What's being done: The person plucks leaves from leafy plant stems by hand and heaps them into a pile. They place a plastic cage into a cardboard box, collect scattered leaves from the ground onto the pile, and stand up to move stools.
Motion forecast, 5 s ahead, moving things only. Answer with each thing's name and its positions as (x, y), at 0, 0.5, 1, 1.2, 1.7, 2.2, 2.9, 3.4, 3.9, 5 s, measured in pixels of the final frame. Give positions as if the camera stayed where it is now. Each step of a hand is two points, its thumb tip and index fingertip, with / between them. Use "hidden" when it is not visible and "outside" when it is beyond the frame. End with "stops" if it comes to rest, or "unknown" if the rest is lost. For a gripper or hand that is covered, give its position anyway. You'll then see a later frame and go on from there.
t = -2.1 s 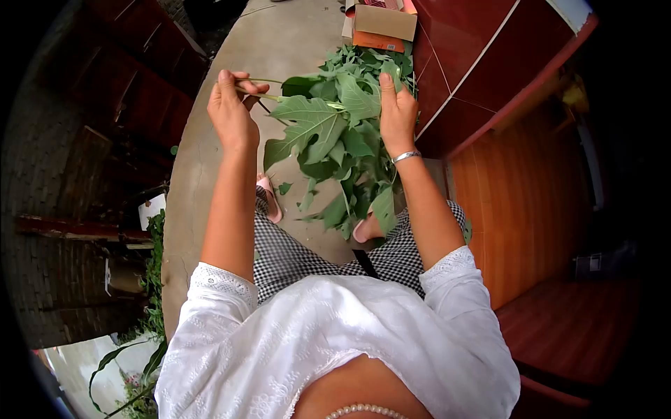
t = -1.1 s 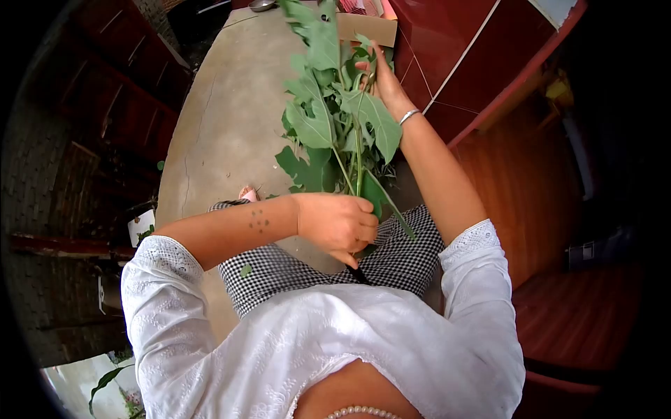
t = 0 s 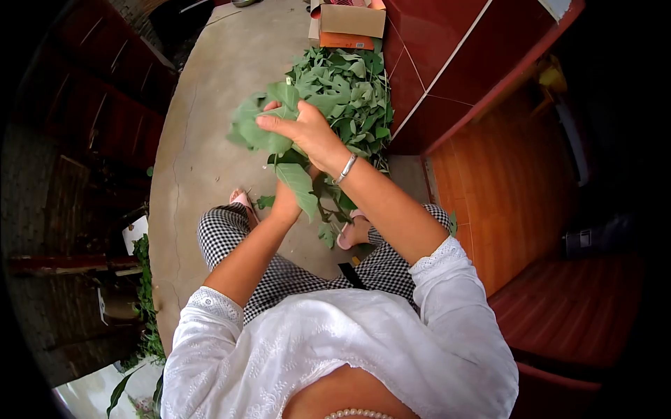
leafy plant stem bunch: (278, 134) (258, 112) hidden hidden hidden hidden hidden hidden hidden hidden
large lobed leaf sprig: (301, 176) (301, 176) (301, 176) (301, 176) (301, 176) (301, 188) (320, 217) (303, 114) hidden hidden
pale green lobed leaf: (326, 235) (326, 235) (326, 235) (326, 235) (326, 235) (326, 235) (326, 235) (326, 235) (326, 235) (345, 204)
left hand: (324, 172)/(313, 158) (293, 137)/(291, 130) (255, 131)/(257, 131) (257, 124)/(260, 125) (250, 136)/(254, 138) (241, 139)/(246, 142) (252, 139)/(257, 143) (258, 133)/(264, 136) (260, 133)/(266, 137) (280, 136)/(285, 141)
right hand: (264, 124)/(269, 109) (303, 152)/(308, 137) (373, 75)/(379, 72) (326, 172)/(325, 163) (324, 229)/(320, 228) (315, 188)/(311, 186) (327, 231)/(321, 231) (311, 105)/(312, 103) (323, 114)/(324, 105) (346, 201)/(354, 197)

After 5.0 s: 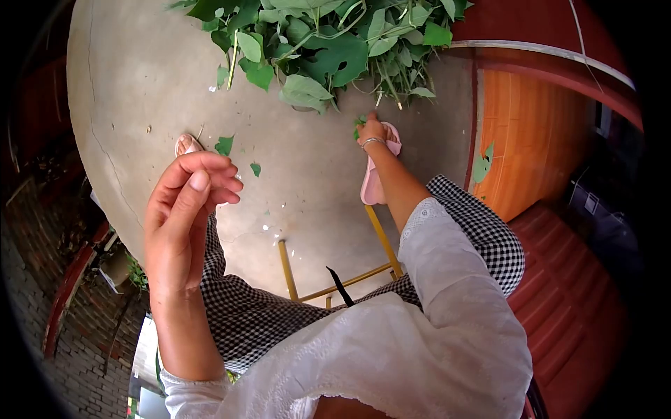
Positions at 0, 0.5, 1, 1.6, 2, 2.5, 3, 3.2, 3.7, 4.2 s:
large notched green leaf: (482, 164) (482, 164) (482, 164) (482, 164) (482, 164) (485, 169) (482, 121) outside hidden hidden
small dark green leaf: hidden hidden hidden (386, 191) (386, 191) (386, 191) (386, 191) (386, 191) (386, 191) (386, 176)
left hand: (201, 170)/(223, 162) (157, 189)/(185, 208) (233, 188)/(251, 178) (276, 205)/(278, 203) (323, 210)/(323, 207) (282, 219)/(283, 217) (310, 224)/(310, 221) (303, 241)/(302, 234) (271, 253)/(277, 242) (282, 260)/(280, 249)
right hand: (359, 128)/(371, 120) outside (462, 203)/(462, 193) (476, 199)/(482, 195) (472, 205)/(476, 201) (470, 193)/(471, 185) (470, 171)/(471, 161) (501, 88)/(517, 64) (413, 173)/(413, 167) (387, 183)/(392, 183)

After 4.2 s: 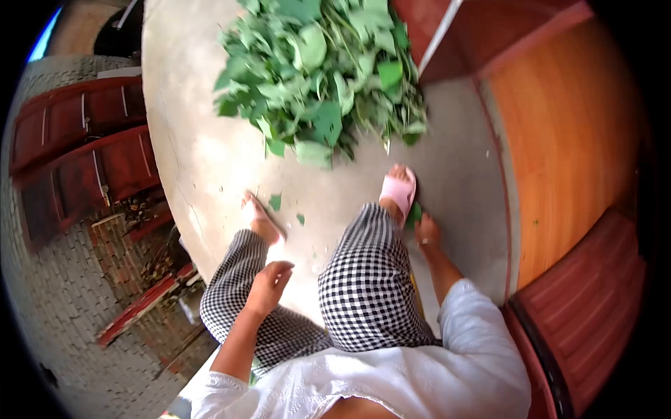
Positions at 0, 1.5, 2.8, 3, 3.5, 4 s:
heart-shaped green leaf: (275, 201) (275, 201) (275, 201) (275, 205) (285, 216) hidden
left hand: (289, 274)/(290, 267) (237, 386)/(235, 385) (254, 292)/(255, 292) (264, 301)/(267, 299) (263, 297)/(267, 297) (176, 263)/(179, 258)
right hand: (416, 221)/(422, 220) (297, 281)/(294, 271) (288, 224)/(278, 218) (291, 216)/(282, 212) (289, 218)/(285, 211) (309, 221)/(307, 218)

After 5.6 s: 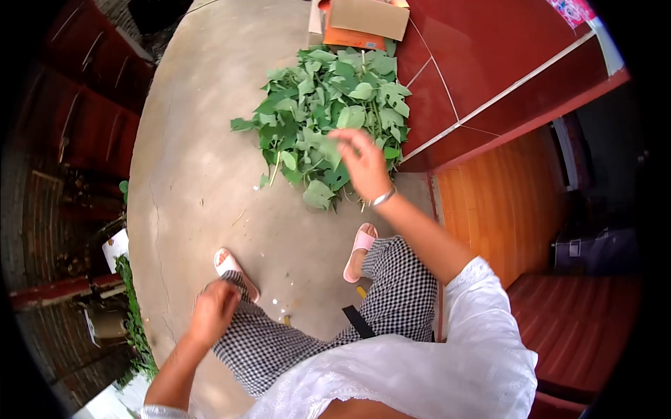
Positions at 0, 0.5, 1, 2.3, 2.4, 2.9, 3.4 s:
yellow-framed chair with pink floral seat: (327, 330) (327, 330) hidden (360, 395) (355, 391) (346, 384) (390, 354)
left hand: (238, 298)/(233, 295) (246, 273)/(241, 270) (265, 300)/(264, 297) (366, 225)/(365, 232) (405, 221)/(400, 229) (441, 242)/(424, 247) (493, 206)/(480, 210)
right hand: (343, 146)/(335, 135) (334, 147)/(328, 144) (440, 211)/(436, 225) outside outside outside (510, 405)/outside

